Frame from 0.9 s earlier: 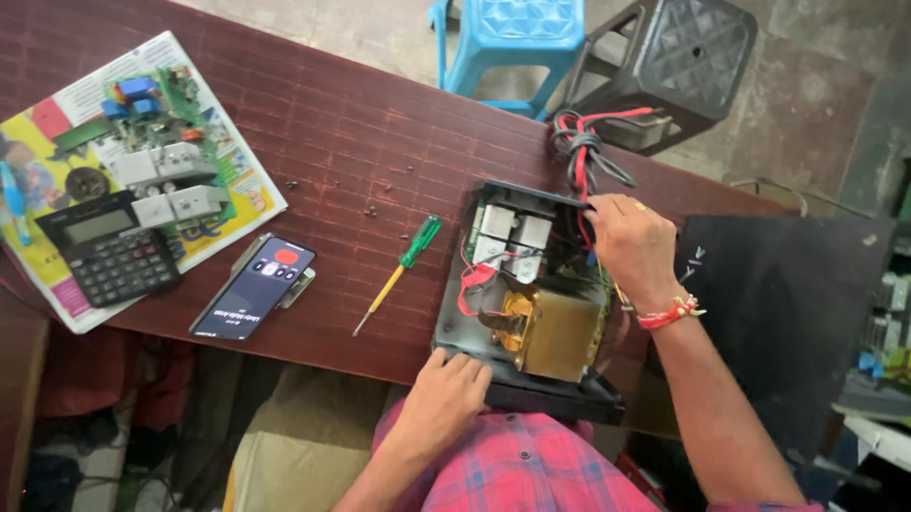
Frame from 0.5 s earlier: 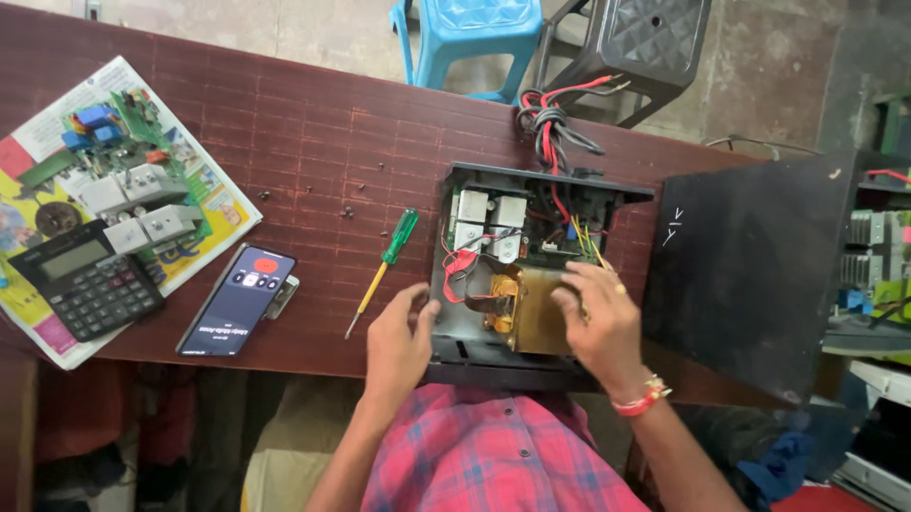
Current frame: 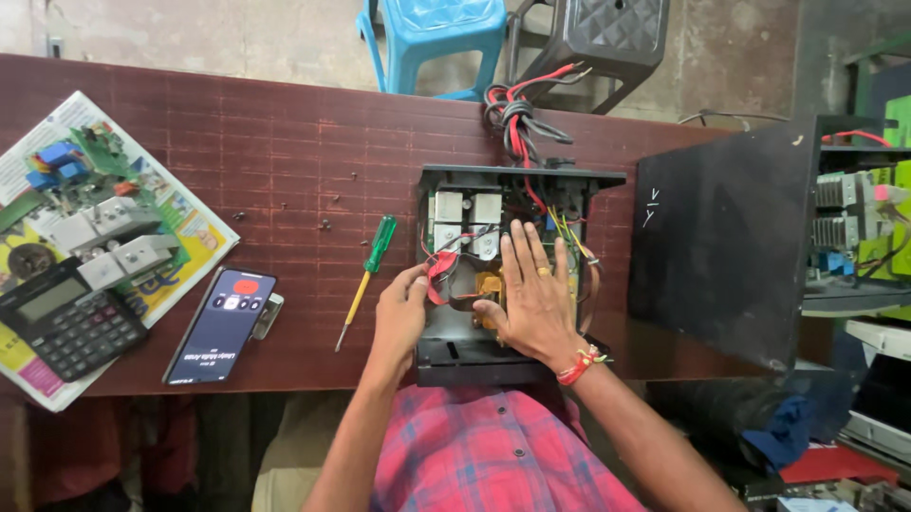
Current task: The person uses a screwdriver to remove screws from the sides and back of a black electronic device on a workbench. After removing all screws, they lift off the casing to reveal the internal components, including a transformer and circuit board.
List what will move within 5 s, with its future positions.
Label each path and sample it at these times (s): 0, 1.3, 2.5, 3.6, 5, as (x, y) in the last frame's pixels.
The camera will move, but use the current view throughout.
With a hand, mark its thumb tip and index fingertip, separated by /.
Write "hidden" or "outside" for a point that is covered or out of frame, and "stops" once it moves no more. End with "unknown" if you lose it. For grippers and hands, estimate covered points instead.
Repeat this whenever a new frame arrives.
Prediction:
green-handled screwdriver with yellow shaft: (366, 280) (341, 265) (370, 228) (344, 255) (346, 264)
left hand: (421, 279)/(428, 267) (367, 252)/(361, 247) (375, 220)/(366, 229) (357, 256)/(349, 256) (360, 266)/(353, 267)

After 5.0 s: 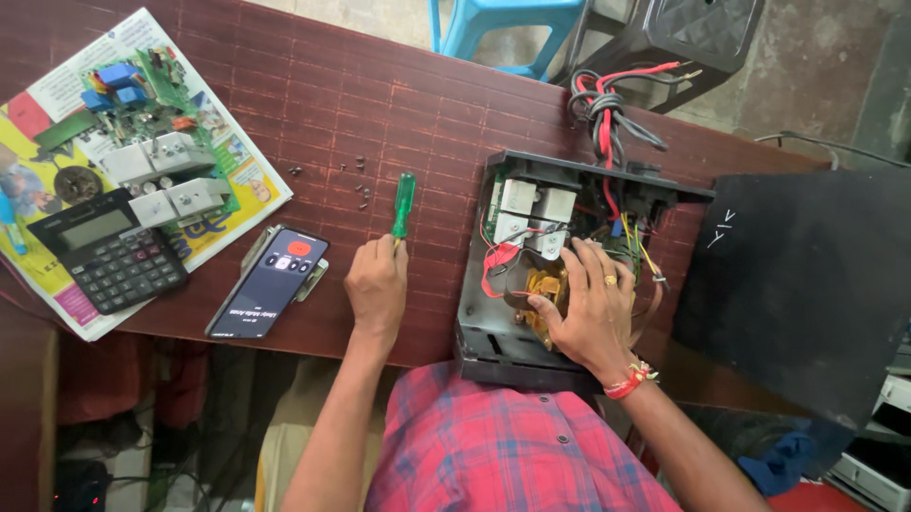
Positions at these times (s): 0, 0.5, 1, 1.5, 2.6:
green-handled screwdriver with yellow shaft: (397, 245) (387, 254) (399, 286) stops
left hand: (402, 245)/(395, 244) (392, 246)/(381, 244) (438, 306)/(431, 288) (448, 336)/(444, 322) (420, 349)/(415, 334)
right hand: (531, 297)/(564, 248) (576, 282)/(582, 262) (654, 326)/(663, 308) (589, 315)/(594, 300) (592, 281)/(593, 276)

